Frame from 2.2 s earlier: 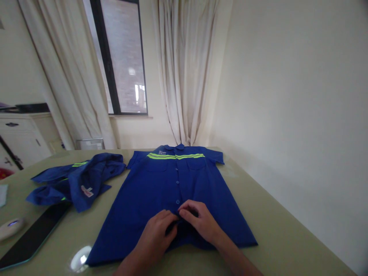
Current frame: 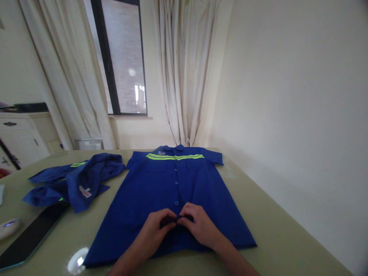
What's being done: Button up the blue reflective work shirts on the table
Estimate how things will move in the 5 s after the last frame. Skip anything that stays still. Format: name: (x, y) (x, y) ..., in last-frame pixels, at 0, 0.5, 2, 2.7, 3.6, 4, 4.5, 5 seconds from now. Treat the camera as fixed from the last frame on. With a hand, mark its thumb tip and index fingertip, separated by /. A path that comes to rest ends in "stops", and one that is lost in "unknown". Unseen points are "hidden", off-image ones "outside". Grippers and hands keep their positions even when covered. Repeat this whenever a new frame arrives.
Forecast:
left hand: (176, 224)/(178, 221) (174, 221)/(178, 224) (175, 232)/(180, 237) (186, 218)/(183, 224) (176, 211)/(179, 209) (174, 209)/(180, 211) (174, 207)/(179, 208) (173, 206)/(182, 203)
right hand: (178, 220)/(178, 223) (177, 219)/(183, 226) (182, 206)/(183, 217) (189, 205)/(186, 201) (185, 208)/(187, 207) (182, 200)/(183, 203) (181, 202)/(181, 205) (182, 203)/(181, 205)

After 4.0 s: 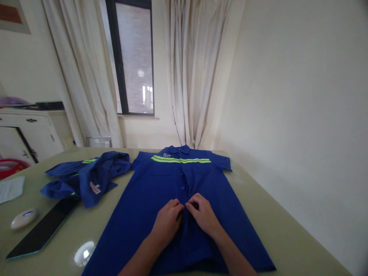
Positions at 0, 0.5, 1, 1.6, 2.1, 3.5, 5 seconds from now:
left hand: (179, 211)/(185, 214) (179, 209)/(184, 211) (178, 208)/(187, 205) (176, 212)/(181, 211) (177, 214)/(180, 214) (179, 208)/(181, 210) (176, 208)/(181, 210)
right hand: (188, 202)/(188, 206) (186, 204)/(186, 208) (187, 206)/(186, 208) (186, 211)/(183, 210) (185, 214)/(182, 212) (186, 207)/(183, 205) (185, 206)/(184, 208)

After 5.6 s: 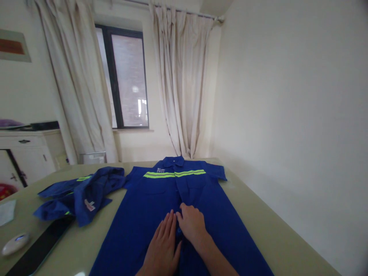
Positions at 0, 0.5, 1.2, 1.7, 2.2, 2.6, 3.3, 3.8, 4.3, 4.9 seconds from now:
left hand: (180, 240)/(179, 218) (174, 215)/(176, 216) (177, 216)/(179, 215) (176, 216)/(181, 208) (177, 213)/(181, 215) (176, 213)/(180, 216) (176, 213)/(180, 214) (180, 210)/(181, 214) (178, 210)/(181, 214) (178, 209)/(179, 210)

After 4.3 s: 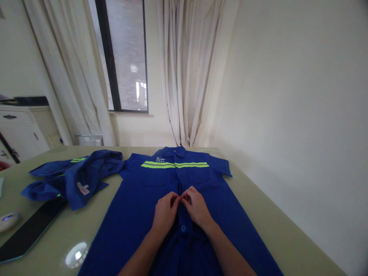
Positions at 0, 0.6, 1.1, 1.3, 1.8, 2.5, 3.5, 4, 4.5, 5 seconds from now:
blue work shirt with reflective stripe: (181, 201) (180, 201) (180, 200) (180, 200) (180, 200) (181, 202) (180, 209) (180, 214) (181, 216) (184, 212)
left hand: (179, 197)/(181, 201) (178, 196)/(179, 198) (177, 198)/(180, 196) (176, 200)/(179, 201) (177, 196)/(180, 194) (177, 202)/(181, 201) outside unknown
right hand: (183, 199)/(181, 200) (182, 199)/(181, 199) (183, 198)/(182, 198) (183, 198)/(182, 198) (183, 199)/(179, 201) (182, 200)/(182, 201) (180, 193)/(181, 193) (178, 196)/(176, 194) (188, 196)/(185, 189) (189, 193)/(186, 191)

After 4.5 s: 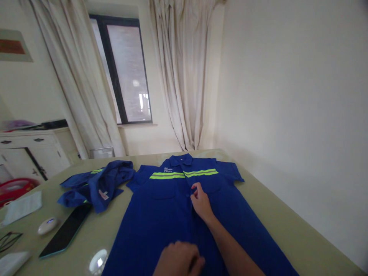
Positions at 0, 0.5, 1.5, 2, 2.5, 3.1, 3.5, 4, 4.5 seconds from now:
left hand: (199, 257)/(196, 263) (186, 197)/(189, 197) (186, 195)/(189, 197) (185, 193)/(189, 194) (188, 193)/(188, 196) (183, 194)/(184, 197) (184, 194)/(184, 197) (186, 195)/(190, 191) (184, 195)/(184, 186)

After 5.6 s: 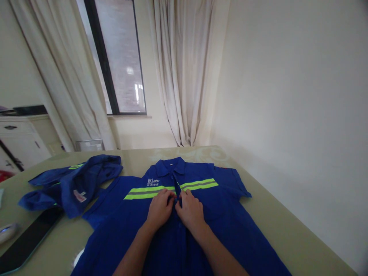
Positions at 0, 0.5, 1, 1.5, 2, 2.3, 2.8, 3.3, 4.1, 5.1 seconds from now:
blue work shirt with reflective stripe: (181, 238) (182, 238) (181, 236) (182, 237) (182, 236) (182, 237) (183, 254) (180, 249) (180, 251) (182, 251)
left hand: (172, 198)/(176, 199) (175, 198)/(178, 199) (174, 198)/(180, 196) (173, 199)/(176, 197) (174, 201)/(176, 199) (174, 195)/(177, 197) (175, 228)/(178, 210) (174, 198)/(176, 197) (173, 196)/(176, 194) (174, 198)/(179, 194)
right hand: (179, 202)/(180, 199) (182, 196)/(178, 197) (182, 199)/(179, 200) (179, 201)/(177, 199) (180, 197)/(179, 198) (183, 192)/(179, 194) (179, 194)/(180, 192) (182, 196)/(180, 196) (180, 193)/(177, 199) (179, 193)/(179, 195)

